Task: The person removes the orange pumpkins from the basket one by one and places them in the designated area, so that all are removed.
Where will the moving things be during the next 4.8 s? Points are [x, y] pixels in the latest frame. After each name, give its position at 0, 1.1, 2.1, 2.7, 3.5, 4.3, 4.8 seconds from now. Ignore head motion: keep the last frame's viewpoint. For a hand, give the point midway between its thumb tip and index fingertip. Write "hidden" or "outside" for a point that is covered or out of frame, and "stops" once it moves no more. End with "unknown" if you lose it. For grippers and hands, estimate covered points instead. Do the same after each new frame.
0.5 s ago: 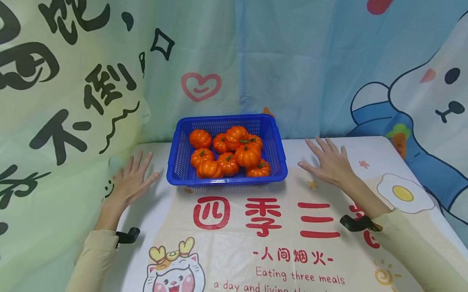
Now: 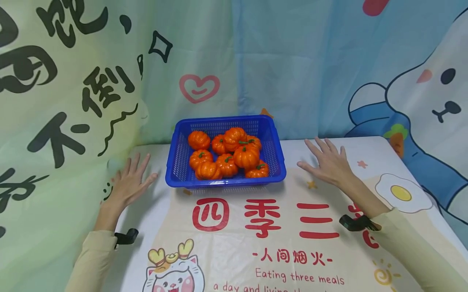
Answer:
orange pumpkin: [247, 157] [247, 157] [247, 157] [246, 159] [242, 166] [294, 127] [297, 145]
right hand: [306, 152] [294, 142] [253, 133] [252, 151] [246, 161] [304, 124] [306, 140]

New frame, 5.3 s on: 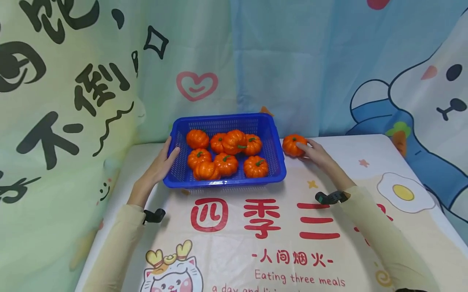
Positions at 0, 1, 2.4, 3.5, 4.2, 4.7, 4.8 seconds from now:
orange pumpkin: [235, 142] [235, 142] [233, 141] [231, 142] [228, 142] [223, 144] [222, 144]
right hand: [303, 141] [314, 133] [245, 143] [233, 142] [229, 143] [226, 144] [226, 145]

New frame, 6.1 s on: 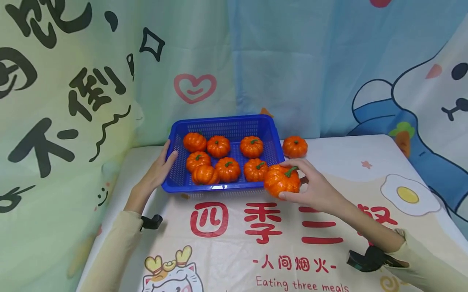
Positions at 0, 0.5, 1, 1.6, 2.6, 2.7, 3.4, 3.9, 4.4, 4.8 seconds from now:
orange pumpkin: [282, 181] [324, 152] stops
right hand: [284, 177] [324, 148] [327, 142] [326, 142] [327, 142] [328, 143] [314, 138] [274, 159] [250, 177] [236, 175]

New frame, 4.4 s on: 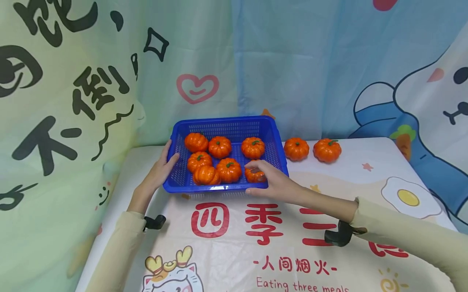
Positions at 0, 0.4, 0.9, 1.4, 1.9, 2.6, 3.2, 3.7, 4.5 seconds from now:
orange pumpkin: [206, 176] [206, 176] [206, 176] [206, 175] [206, 175] [226, 166] [232, 168] [242, 166] [269, 152]
right hand: [251, 178] [238, 175] [223, 166] [212, 172] [215, 173] [238, 163] [244, 164] [254, 159] [279, 137]

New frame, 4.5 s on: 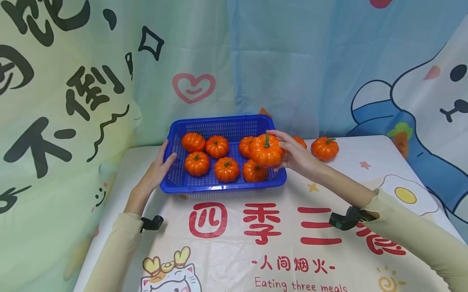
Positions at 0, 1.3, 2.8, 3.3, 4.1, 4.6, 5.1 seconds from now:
orange pumpkin: [266, 151] [271, 148] [361, 148] stops
right hand: [276, 136] [277, 144] [363, 145] [362, 146] [351, 124] [263, 144] [233, 163]

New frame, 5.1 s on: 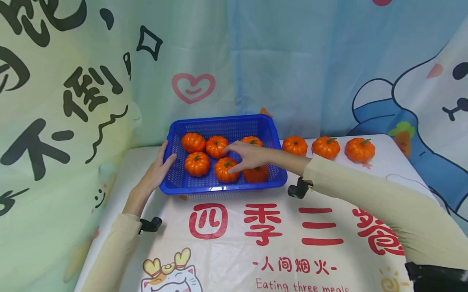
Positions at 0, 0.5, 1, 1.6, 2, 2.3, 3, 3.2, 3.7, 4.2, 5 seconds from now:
orange pumpkin: [227, 170] [225, 171] [225, 170] [237, 166] [251, 173] [267, 185] [316, 154] [310, 162] [299, 173] stops
right hand: [233, 163] [229, 169] [230, 169] [241, 164] [256, 170] [275, 181] [321, 153] [315, 160] [304, 171] stops

